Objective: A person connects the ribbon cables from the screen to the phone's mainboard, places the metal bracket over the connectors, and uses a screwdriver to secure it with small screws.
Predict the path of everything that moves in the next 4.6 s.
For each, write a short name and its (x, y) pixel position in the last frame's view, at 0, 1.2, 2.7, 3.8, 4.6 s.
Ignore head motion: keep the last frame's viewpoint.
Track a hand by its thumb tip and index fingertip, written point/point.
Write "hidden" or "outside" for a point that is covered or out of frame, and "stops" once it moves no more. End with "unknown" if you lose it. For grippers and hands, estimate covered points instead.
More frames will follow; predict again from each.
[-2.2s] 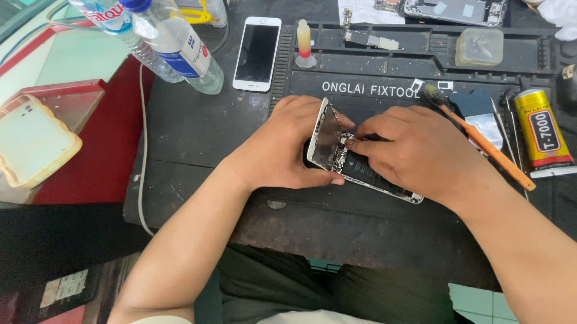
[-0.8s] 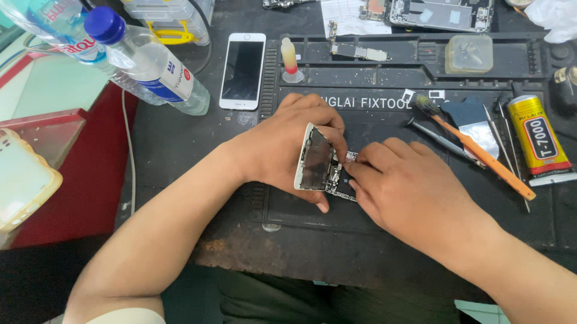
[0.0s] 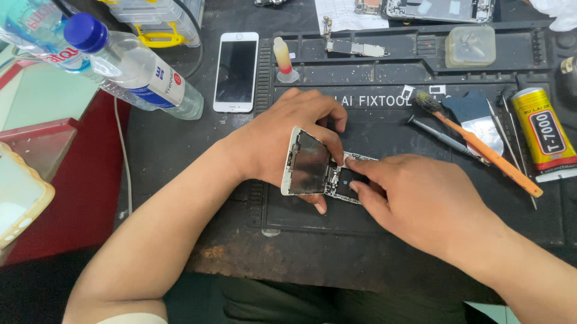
opened white smartphone with attached screen: (334, 176) (355, 179) (369, 178) stops
gray precision screwdriver: (444, 139) (444, 139) (399, 17) (421, 13) (398, 23)
left hand: (322, 222)/(337, 171) (333, 207)/(340, 167) (334, 211)/(340, 168) (332, 209)/(339, 166) (339, 227)/(358, 141)
right hand: (360, 193)/(351, 170) (379, 224)/(372, 161) (379, 49)/outside (407, 38)/outside (385, 51)/outside

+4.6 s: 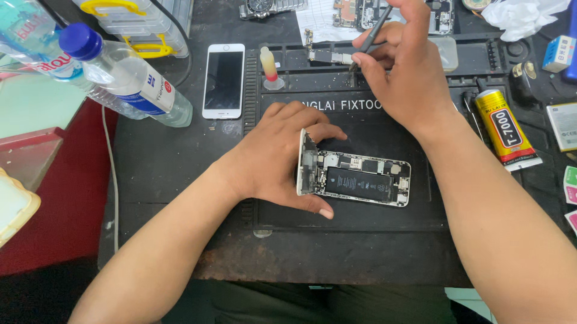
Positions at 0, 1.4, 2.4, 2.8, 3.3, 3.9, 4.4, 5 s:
opened white smartphone with attached screen: (353, 176) (351, 178) (351, 178) (351, 177) (351, 177) (350, 178) (368, 179) (365, 181)
gray precision screwdriver: (371, 36) (358, 40) (366, 38) (360, 38) (356, 40) (425, 15) (442, 49) (426, 88)
left hand: (329, 224)/(342, 142) (331, 221)/(343, 139) (329, 224)/(348, 128) (330, 220)/(335, 147) (329, 223)/(335, 150) (313, 237)/(342, 112) (351, 236)/(347, 151) (351, 158)/(343, 139)
right hand: (362, 61)/(385, 12) (342, 80)/(349, 12) (359, 61)/(376, 2) (351, 65)/(374, 7) (349, 70)/(369, 12) (412, 37)/outside (432, 68)/(476, 15) (405, 118)/(493, 41)

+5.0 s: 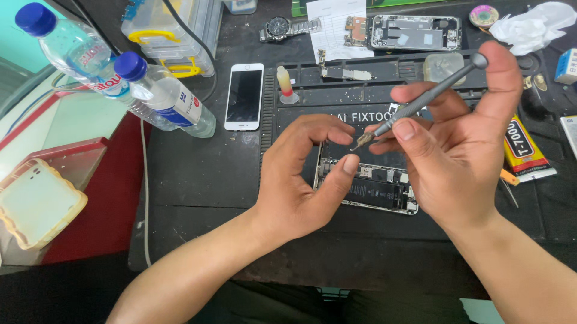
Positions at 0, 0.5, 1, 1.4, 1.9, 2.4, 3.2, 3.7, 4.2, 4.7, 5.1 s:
gray precision screwdriver: (422, 101) (422, 101) (447, 112) (449, 124) (449, 124) (448, 124) (456, 112) (455, 110) (410, 107) (390, 124) (381, 131)
left hand: (351, 162)/(345, 146) (349, 158)/(346, 152) (348, 159)/(352, 149) (351, 162)/(354, 154) (350, 163)/(353, 156) (351, 164)/(353, 155) (356, 168)/(348, 145) (353, 177)/(337, 127) (340, 227)/(336, 160) (330, 221)/(332, 177) (330, 218)/(337, 175)
right hand: (404, 128)/(481, 59) (400, 129)/(481, 61) (417, 138)/(533, 79) (417, 146)/(544, 101) (415, 147)/(543, 101) (413, 146)/(541, 100) (423, 137)/(546, 83) (422, 135)/(537, 80) (390, 134)/(454, 72) (377, 148)/(414, 99) (372, 160)/(398, 112)

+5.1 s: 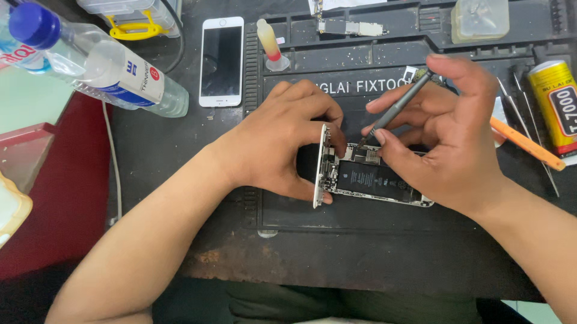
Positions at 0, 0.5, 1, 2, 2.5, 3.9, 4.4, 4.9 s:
opened white smartphone with attached screen: (365, 176) (363, 177) (361, 177) (362, 176) (361, 176) (386, 178) (385, 173) (376, 179)
gray precision screwdriver: (398, 105) (390, 110) (395, 115) (385, 112) (378, 119) (552, 26) (501, 46) (465, 87)
left hand: (330, 212)/(340, 161) (331, 211)/(340, 161) (332, 212)/(332, 162) (327, 206)/(337, 161) (329, 207)/(336, 159) (360, 210)/(387, 143) (375, 212)/(384, 141) (371, 157)/(369, 139)
right hand: (384, 143)/(426, 80) (376, 147)/(417, 89) (381, 152)/(425, 88) (374, 143)/(414, 88) (369, 149)/(403, 102) (552, 41)/outside (482, 76)/outside (436, 112)/(558, 47)

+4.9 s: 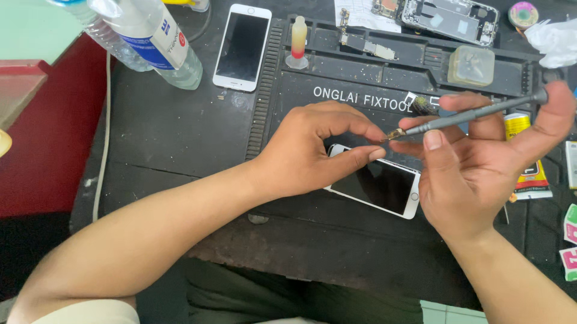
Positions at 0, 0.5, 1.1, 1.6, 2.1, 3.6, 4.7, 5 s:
opened white smartphone with attached screen: (372, 182) (372, 182) (372, 182) (372, 182) (372, 182) (377, 176) (379, 200) (375, 192)
gray precision screwdriver: (464, 117) (471, 126) (474, 139) (473, 141) (473, 141) (442, 64) (336, 73) (354, 63)
left hand: (380, 160)/(380, 144) (381, 154)/(376, 148) (379, 159)/(378, 151) (380, 158)/(374, 152) (383, 186)/(387, 124) (345, 206)/(366, 146) (402, 258)/(382, 194) (399, 251)/(364, 191)
right hand: (434, 135)/(543, 98) (439, 140)/(566, 111) (432, 153)/(572, 136) (430, 154)/(563, 141) (432, 154)/(573, 140) (433, 87)/(531, 24) (347, 61)/(409, 38) (372, 60)/(388, 35)

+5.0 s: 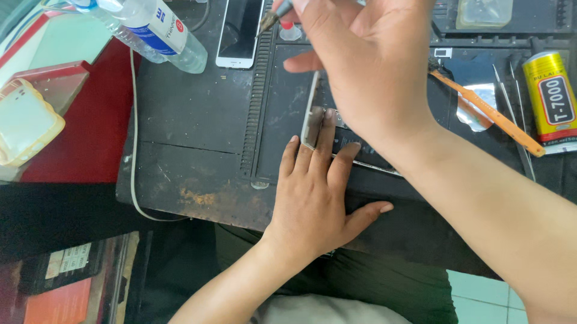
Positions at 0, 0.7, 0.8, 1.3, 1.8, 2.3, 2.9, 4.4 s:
opened white smartphone with attached screen: (343, 140) (346, 138) (346, 138) (349, 138) (303, 125) (294, 122) (300, 123) (302, 119)
gray precision screwdriver: (284, 8) (432, 47) (417, 56) (384, 36) (236, 11) (242, 16) (247, 23) (245, 39)
left hand: (391, 209)/(355, 151) (384, 201)/(335, 138) (382, 202)/(336, 139) (371, 212)/(342, 140) (368, 213)/(341, 143) (363, 206)/(343, 143) (372, 208)/(338, 140) (364, 201)/(338, 134)
right hand: (301, 3)/outside (411, 75)/(483, 6) (398, 84)/(454, 15) (384, 53)/outside (235, 29)/outside (235, 31)/(236, 7) (248, 38)/(246, 5) (256, 27)/(257, 34)

